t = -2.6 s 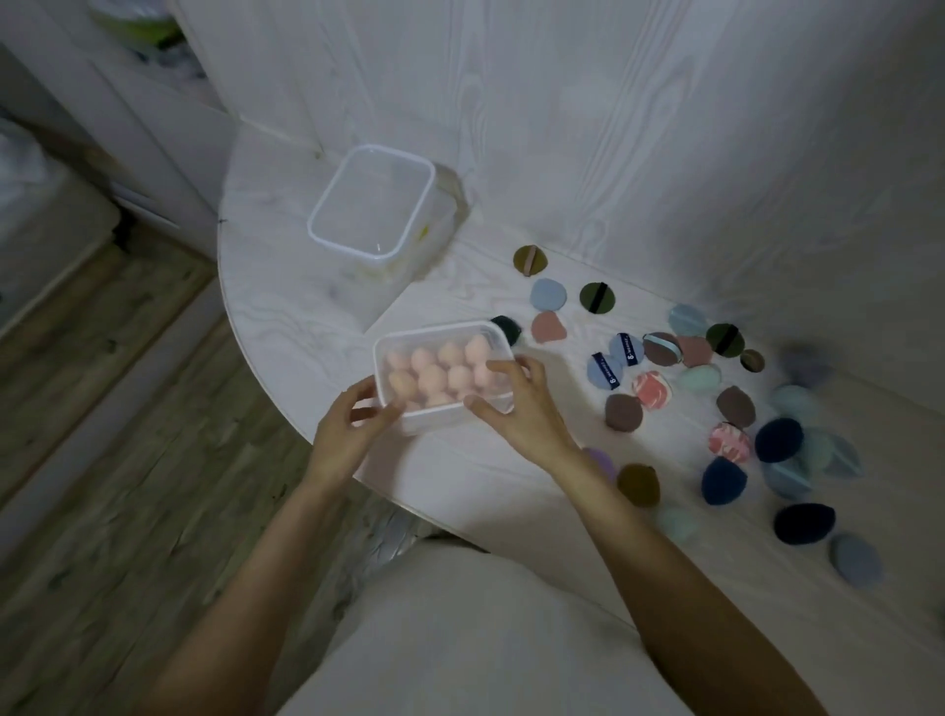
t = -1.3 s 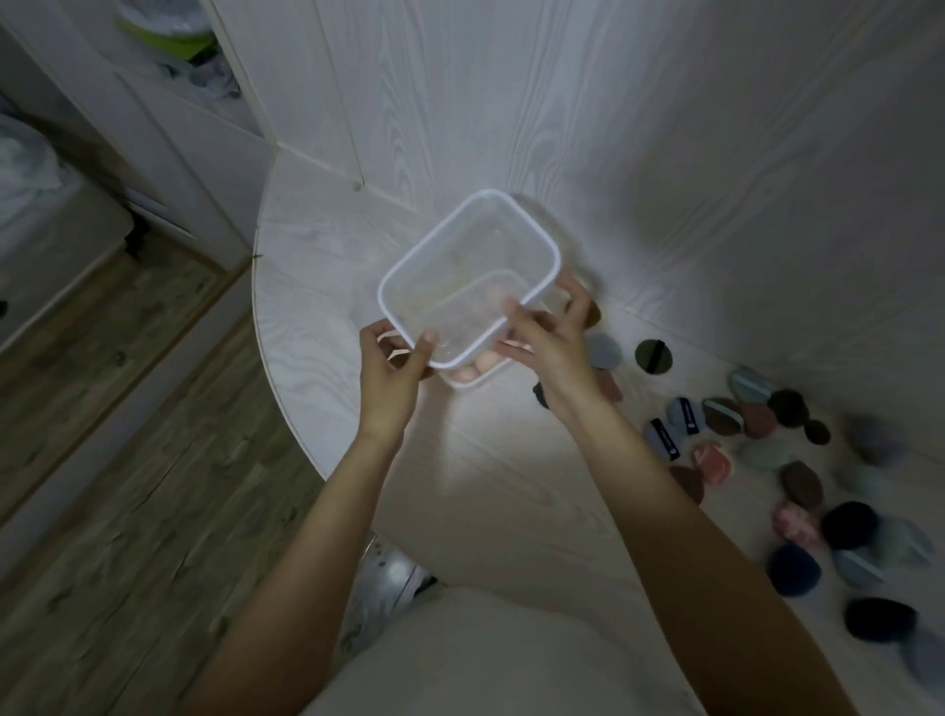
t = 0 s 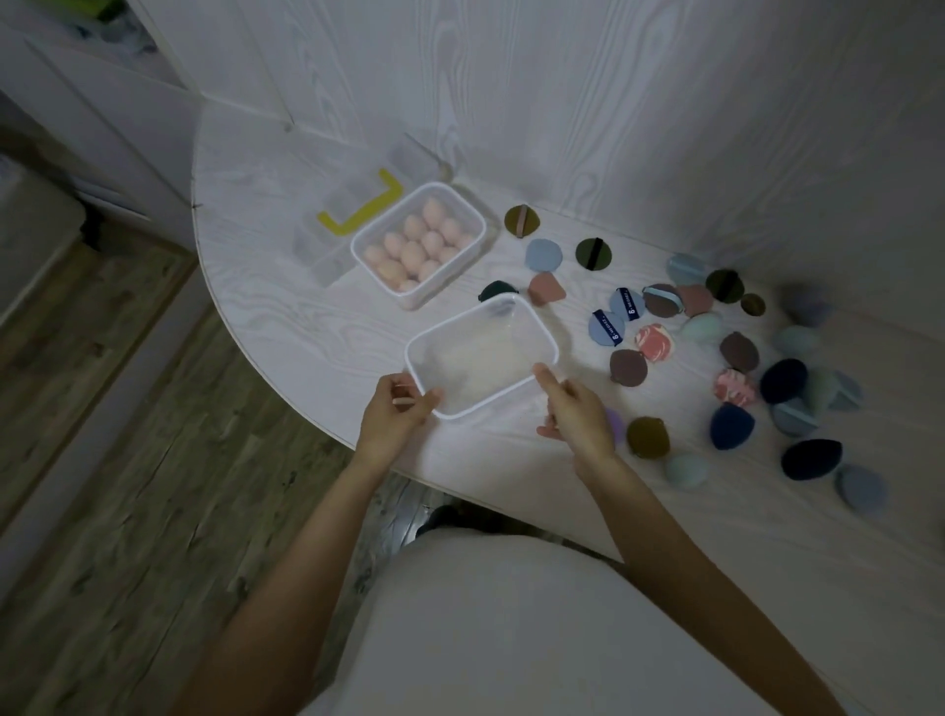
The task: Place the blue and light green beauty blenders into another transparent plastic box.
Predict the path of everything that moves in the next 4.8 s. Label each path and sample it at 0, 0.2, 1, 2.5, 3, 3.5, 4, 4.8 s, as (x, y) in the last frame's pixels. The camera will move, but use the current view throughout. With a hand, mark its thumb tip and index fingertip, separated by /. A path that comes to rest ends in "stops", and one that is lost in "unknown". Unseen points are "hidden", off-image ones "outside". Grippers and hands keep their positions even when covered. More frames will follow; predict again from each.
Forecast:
clear box with white-rimmed hinged lid: (483, 362) (481, 363) (429, 362) (443, 358) (443, 358) (443, 358) (443, 358) (449, 369)
light green beauty blender: (701, 328) (701, 328) (701, 328) (706, 329) (554, 341) (421, 391) hidden hidden
light green beauty blender: (685, 469) (685, 469) hidden (763, 464) (679, 407) (504, 356) (467, 360) (439, 397)
left hand: (440, 387)/(419, 387) (402, 383)/(403, 372) (363, 378)/(363, 362) (710, 332)/(690, 306) (555, 358)/(561, 332) (391, 399)/(420, 387) (401, 436)/(417, 408) (425, 431)/(421, 395)
right hand: (537, 373)/(547, 401) (565, 391)/(554, 335) (466, 218)/(481, 242) (748, 464)/(741, 438) (669, 397)/(664, 384) (494, 370)/(506, 342) (462, 368)/(473, 349) (452, 383)/(453, 380)

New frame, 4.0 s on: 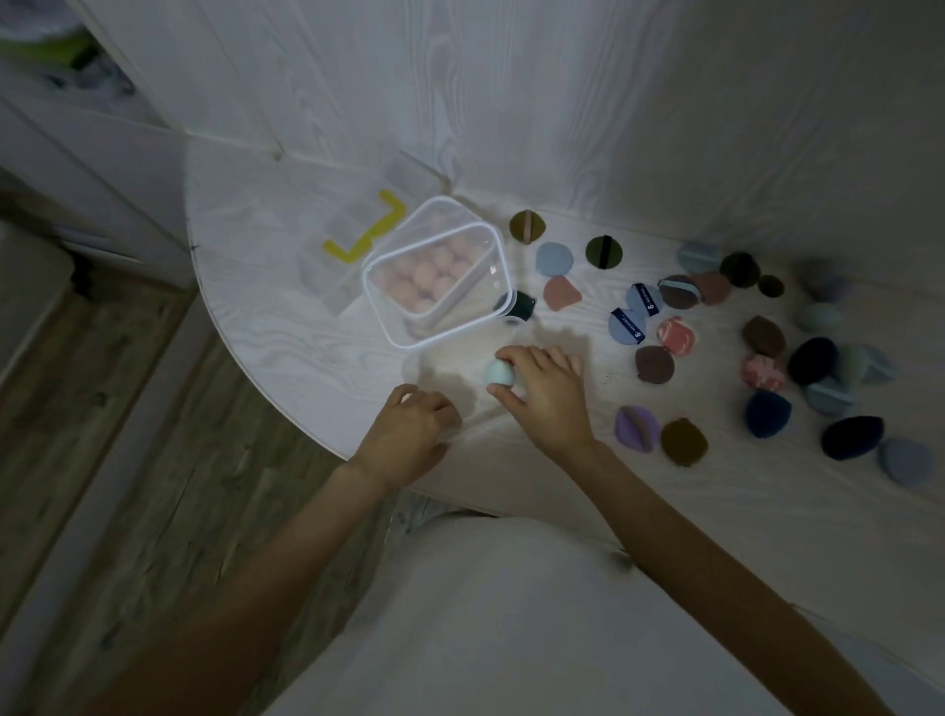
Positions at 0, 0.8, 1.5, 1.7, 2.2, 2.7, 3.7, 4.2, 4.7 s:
clear box with white-rimmed hinged lid: (461, 376) (472, 383) (576, 360) (592, 355) (630, 346) (627, 353) (630, 349) (630, 354) (626, 356)
light green beauty blender: (499, 375) (473, 415) (589, 400) (606, 397) (639, 382) hidden hidden hidden hidden
light green beauty blender: (852, 363) (852, 363) (852, 363) (848, 359) (779, 346) (656, 380) hidden hidden hidden
light green beauty blender: (820, 317) (820, 317) (820, 317) (820, 317) (820, 317) (820, 317) (762, 343) (687, 379) (691, 384)
left hand: (436, 459)/(449, 429) (459, 451)/(451, 414) (562, 428)/(580, 394) (575, 422)/(600, 391) (617, 408)/(635, 372) (642, 403)/(644, 361) (668, 393)/(648, 374) (671, 401)/(654, 381) (677, 394)/(682, 354)
right hand: (493, 384)/(501, 362) (484, 399)/(482, 395) (803, 402)/(797, 389) (844, 390)/(846, 369) (793, 357)/(794, 330) (673, 362)/(677, 354) (756, 333)/(765, 324) (715, 400)/(716, 384) (704, 365)/(692, 367)

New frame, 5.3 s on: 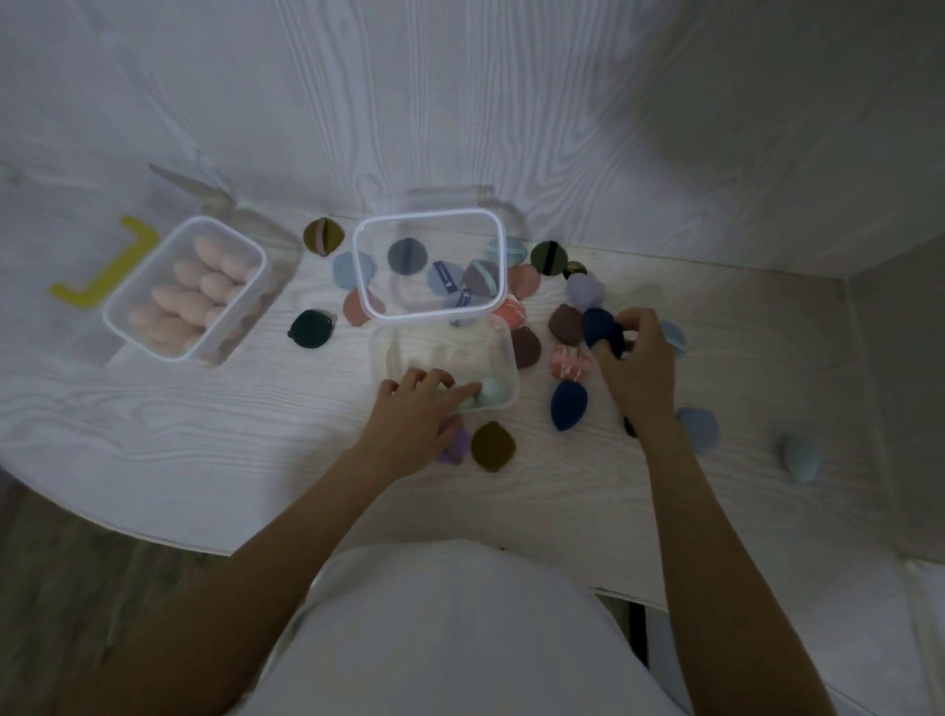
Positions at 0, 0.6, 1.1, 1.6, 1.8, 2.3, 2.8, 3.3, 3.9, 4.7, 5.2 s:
navy beauty blender: (601, 331) (475, 366) (481, 363) stops
blue beauty blender: (569, 404) (569, 404) (569, 404) (570, 407) (540, 363) (443, 371) (446, 369) (446, 369) hidden hidden (449, 375)
navy beauty blender: (647, 414) (647, 414) (647, 414) (647, 414) (647, 414) (647, 414) (617, 410) (584, 405) (417, 380) stops
left hand: (457, 417)/(472, 379) (454, 418)/(450, 392) (443, 427)/(450, 390) (420, 427)/(423, 398) (421, 427)/(425, 402) (422, 428)/(422, 403) (424, 428)/(426, 398) (432, 440)/(437, 406) (424, 449)/(435, 422) (427, 426)/(422, 392) (423, 384)/(410, 361)
right hand: (602, 339)/(615, 323) (475, 367)/(478, 347) (565, 359)/(563, 352) (549, 425)/(572, 382) (536, 365)/(546, 345) (436, 358)/(459, 356) (603, 409)/(603, 388) (585, 416)/(596, 387) (423, 371)/(414, 351) (427, 376)/(411, 369) (446, 387)/(427, 357)

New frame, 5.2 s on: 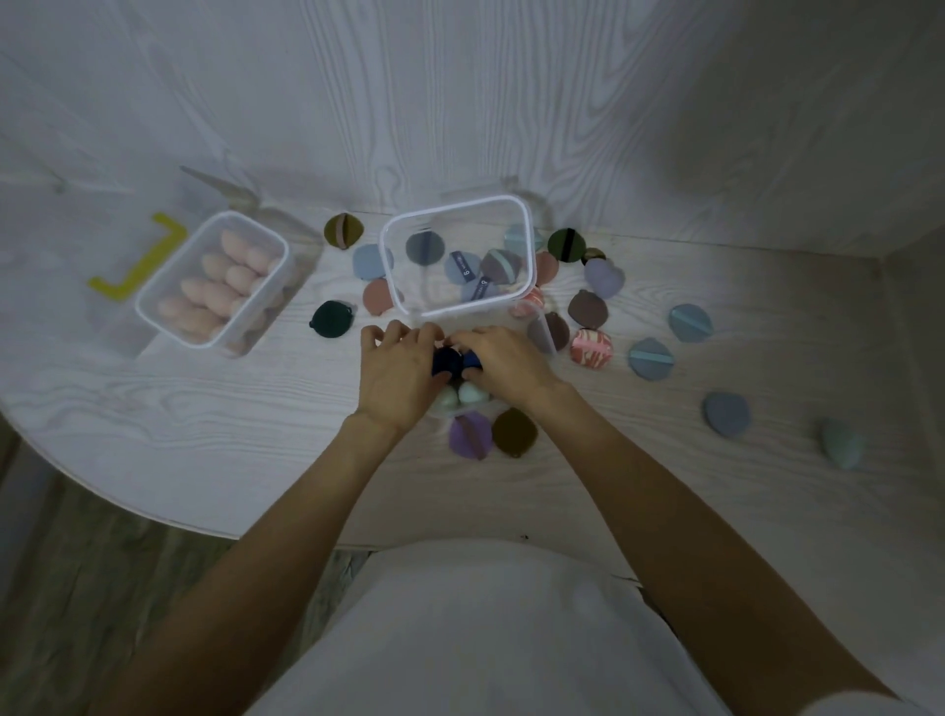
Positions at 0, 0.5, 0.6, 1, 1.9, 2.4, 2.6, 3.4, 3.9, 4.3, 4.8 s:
light green beauty blender: (842, 441) (842, 441) (842, 441) (842, 441) (713, 395) (634, 367) (558, 331) (514, 342) (492, 347) (487, 347) (498, 348)
lavender beauty blender: (604, 276) (604, 276) (604, 276) (604, 276) (597, 265) (524, 338) (438, 344) (460, 345) (463, 350) stops
left hand: (444, 367)/(431, 344) (450, 365)/(443, 356) (442, 359)/(437, 360) (449, 360)/(442, 354) (609, 290)/(617, 265) (553, 352)/(542, 311) (447, 347)/(439, 313) (461, 353)/(463, 334) (459, 351)/(459, 349) (456, 362)/(460, 349) (448, 364)/(453, 331)
right hand: (467, 371)/(448, 341) (472, 365)/(469, 342) (471, 361)/(473, 342) (477, 361)/(473, 338) (798, 445)/(807, 415) (613, 376)/(626, 344) (559, 345)/(552, 308) (500, 341)/(488, 332) (502, 366)/(493, 360) (502, 365)/(499, 355) (535, 311)/(524, 298)

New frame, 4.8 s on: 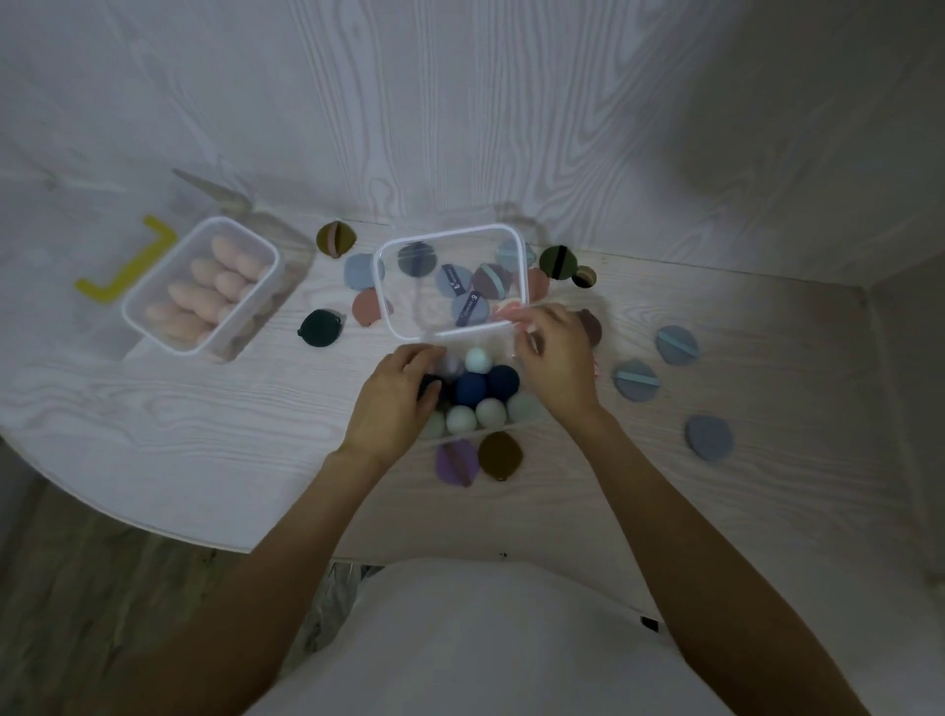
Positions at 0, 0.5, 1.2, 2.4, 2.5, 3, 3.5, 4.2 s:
clear box with white-rimmed hinged lid: (470, 391) (469, 380) (477, 394) (477, 394) (478, 394) (386, 385) (179, 268) (222, 234)
clear compartment box with yellow handle: (128, 266) (128, 266) (128, 266) (128, 266) (128, 266) (128, 266) (128, 266) (143, 251)
light green beauty blender: (431, 425) (431, 425) (431, 425) (431, 425) (428, 421) (344, 431) (181, 332) (189, 286)
light green beauty blender: (461, 421) (461, 421) (461, 421) (461, 421) (461, 423) (376, 422) (198, 305) (217, 272)
light green beauty blender: (490, 413) (490, 413) (490, 413) (490, 413) (491, 424) (408, 411) (211, 276) (242, 253)
light green beauty blender: (521, 406) (521, 406) (521, 406) (521, 406) (524, 421) (442, 400) (236, 251) hidden
light green beauty blender: (478, 360) (478, 360) (478, 360) (478, 360) (488, 365) (394, 350) (189, 248) (241, 216)
navy beauty blender: (502, 382) (502, 382) (502, 382) (502, 382) (508, 393) (421, 371) (215, 248) (266, 229)
blue beauty blender: (470, 388) (470, 388) (470, 388) (470, 388) (474, 393) (385, 385) (200, 280) (237, 247)
navy beauty blender: (434, 391) (434, 391) (434, 391) (434, 391) (438, 395) (333, 393) (152, 309) (178, 257)
lavender beauty blender: (447, 363) (447, 363) (447, 363) (447, 363) (456, 366) (359, 361) (170, 275) (211, 231)
left hand: (432, 380)/(438, 346) (380, 287)/(397, 283) (437, 426)/(412, 382) (429, 423)/(410, 391) (427, 417)/(413, 390) (297, 400)/(301, 416) (101, 317)/(114, 332) (134, 277)/(88, 220)
right hand: (520, 330)/(510, 317) (539, 253)/(512, 264) (493, 449)/(506, 397) (552, 394)/(565, 372) (541, 406)/(549, 394) (447, 380)/(454, 369) (218, 219)/(233, 207) (230, 227)/(275, 165)

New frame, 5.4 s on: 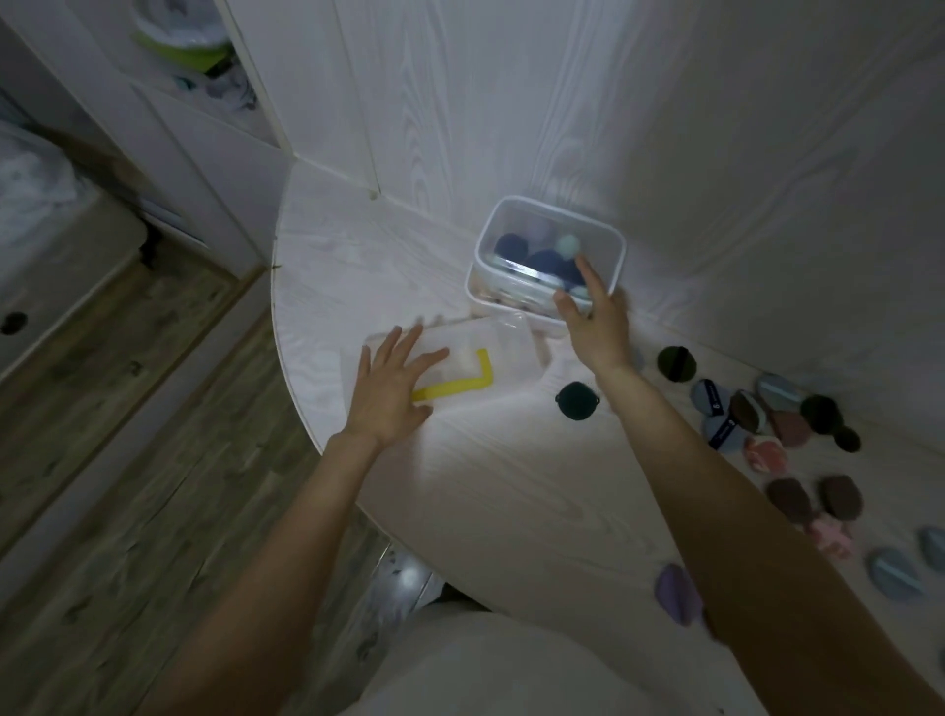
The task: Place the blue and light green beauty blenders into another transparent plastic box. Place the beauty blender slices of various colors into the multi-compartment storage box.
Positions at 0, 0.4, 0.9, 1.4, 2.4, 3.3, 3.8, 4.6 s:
clear compartment box with yellow handle: (443, 369) (477, 406) (490, 435) (489, 448) (534, 464) (475, 443) (467, 436) (467, 436)
dark green flat puff: (577, 400) (577, 400) (577, 400) (577, 400) (577, 400) (577, 400) (604, 437) (582, 412)
left hand: (428, 405)/(444, 345) (455, 450)/(489, 387) (479, 377)/(450, 412) (477, 395)/(468, 404) (491, 521)/(511, 493) (501, 482)/(489, 484) (596, 439)/(597, 421) (587, 411)/(591, 405)
right hand: (560, 288)/(579, 255) (509, 444)/(520, 370) (525, 372)/(542, 412) (536, 378)/(551, 406) (560, 557)/(560, 489) (589, 401)/(583, 371) (640, 463)/(629, 425) (688, 406)/(683, 382)

